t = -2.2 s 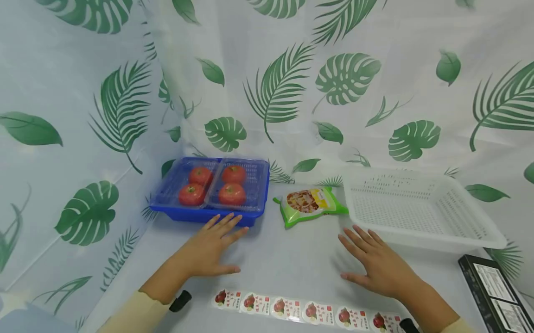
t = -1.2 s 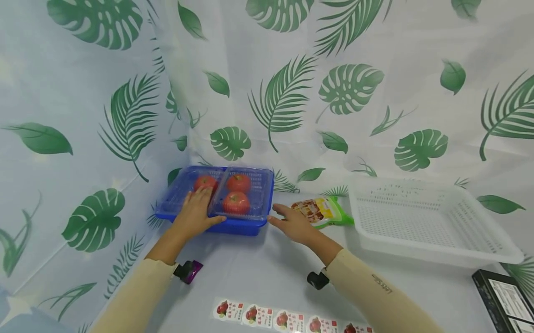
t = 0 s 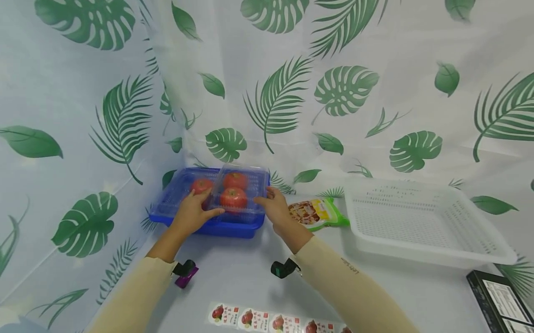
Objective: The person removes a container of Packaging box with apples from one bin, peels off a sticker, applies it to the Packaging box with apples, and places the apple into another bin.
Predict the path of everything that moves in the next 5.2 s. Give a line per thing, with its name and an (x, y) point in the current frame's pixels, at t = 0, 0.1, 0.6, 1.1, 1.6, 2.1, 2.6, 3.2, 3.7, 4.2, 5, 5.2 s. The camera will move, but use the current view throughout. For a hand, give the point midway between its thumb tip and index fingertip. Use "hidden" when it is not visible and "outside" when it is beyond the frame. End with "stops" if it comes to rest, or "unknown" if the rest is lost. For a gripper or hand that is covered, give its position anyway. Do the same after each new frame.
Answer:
clear plastic box with two apples: (239, 191) (238, 190) (240, 186) (240, 184) (241, 189) (244, 192) (248, 200) (261, 204) (270, 215) (285, 230) (304, 250) (306, 255)
left hand: (229, 199) (227, 199) (222, 186) (221, 185) (223, 188) (219, 190) (219, 190) (226, 190) (237, 195) (251, 204) (275, 225) (278, 231)
right hand: (271, 191) (269, 189) (273, 183) (275, 183) (289, 172) (298, 166) (298, 181) (309, 195) (319, 210) (339, 238) (359, 265) (358, 268)

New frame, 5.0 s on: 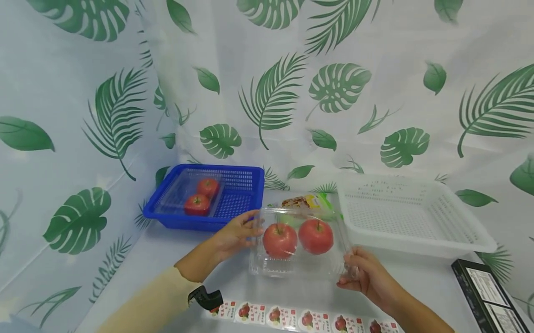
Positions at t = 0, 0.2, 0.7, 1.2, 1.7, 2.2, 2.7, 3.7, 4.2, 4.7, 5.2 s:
clear plastic box with two apples: (300, 243) (302, 248) stops
apple label sticker: (224, 309) (224, 309) (224, 309) (224, 309) (224, 309) (224, 309) (224, 309) (224, 309) (224, 307) (230, 300) (254, 289)
left hand: (271, 220) (274, 225) (277, 231) (276, 232) (275, 231) (275, 231) (260, 236) (233, 305) (231, 308) (248, 295) (279, 286)
right hand: (353, 256) (352, 260) (352, 269) (348, 270) (347, 268) (349, 266) (349, 281) (351, 293) (347, 294) (332, 305) (306, 297)

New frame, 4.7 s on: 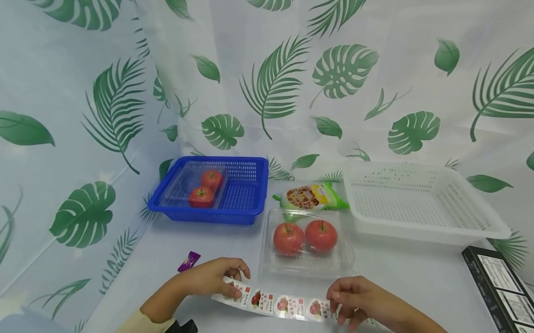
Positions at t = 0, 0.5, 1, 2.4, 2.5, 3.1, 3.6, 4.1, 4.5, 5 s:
strip of apple stickers: (303, 308) (307, 310) (313, 310) (310, 300) (310, 299) (308, 299) (299, 300) (307, 299) (314, 299) (317, 292)
apple label sticker: (235, 292) (259, 280) (284, 272) (294, 277) (297, 277) (296, 281) (285, 282) (294, 283) (300, 275) (322, 251)
left hand: (254, 286) (285, 277) (305, 273) (298, 282) (295, 280) (279, 271) (282, 267) (253, 285) (243, 285) (249, 286)
right hand: (339, 296) (313, 288) (305, 277) (305, 276) (306, 276) (304, 279) (291, 284) (310, 282) (320, 275) (341, 250)

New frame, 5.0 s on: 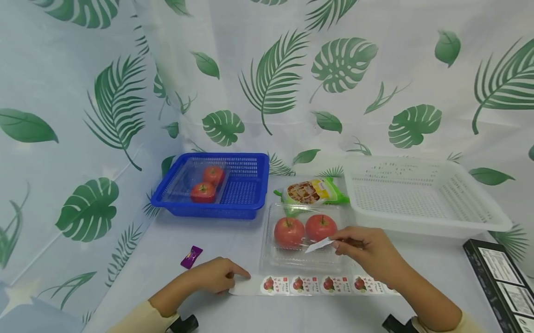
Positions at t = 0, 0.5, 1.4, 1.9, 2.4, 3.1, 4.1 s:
strip of apple stickers: (317, 285) (318, 295) (325, 294) stops
apple label sticker: (320, 244) (322, 232) (307, 226) stops
left hand: (250, 279) (248, 285) (274, 239) (278, 238) stops
right hand: (340, 243) (336, 223) (314, 212) (312, 216) (311, 218) (310, 221) (316, 239)

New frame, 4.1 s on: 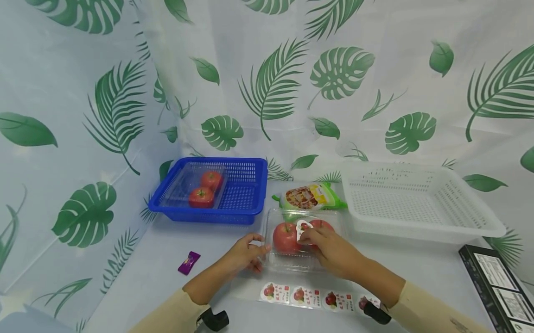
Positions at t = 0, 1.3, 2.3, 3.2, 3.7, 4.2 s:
left hand: (277, 242) (277, 241) (277, 242) (277, 221) (278, 216) (276, 216)
right hand: (315, 243) (316, 222) (324, 230) (337, 247) (355, 247) (357, 252)

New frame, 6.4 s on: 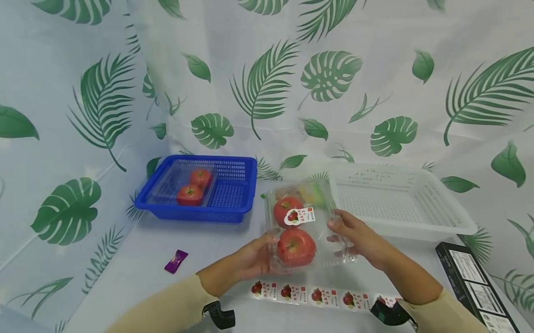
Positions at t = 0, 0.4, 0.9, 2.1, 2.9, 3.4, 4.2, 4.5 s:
clear plastic box with two apples: (305, 224) (310, 221) (323, 210) (383, 185) (418, 189) (421, 201) (418, 200) (413, 200)
apple label sticker: (300, 216) (306, 212) (322, 198) (388, 175) (417, 178) (414, 189) (410, 191) hidden
left hand: (289, 233) (293, 227) (305, 215) (341, 206) (347, 210) (347, 211) (336, 211) (319, 203)
right hand: (337, 215) (340, 216) (359, 203) (427, 184) (460, 187) (457, 195) (447, 187) (408, 185)

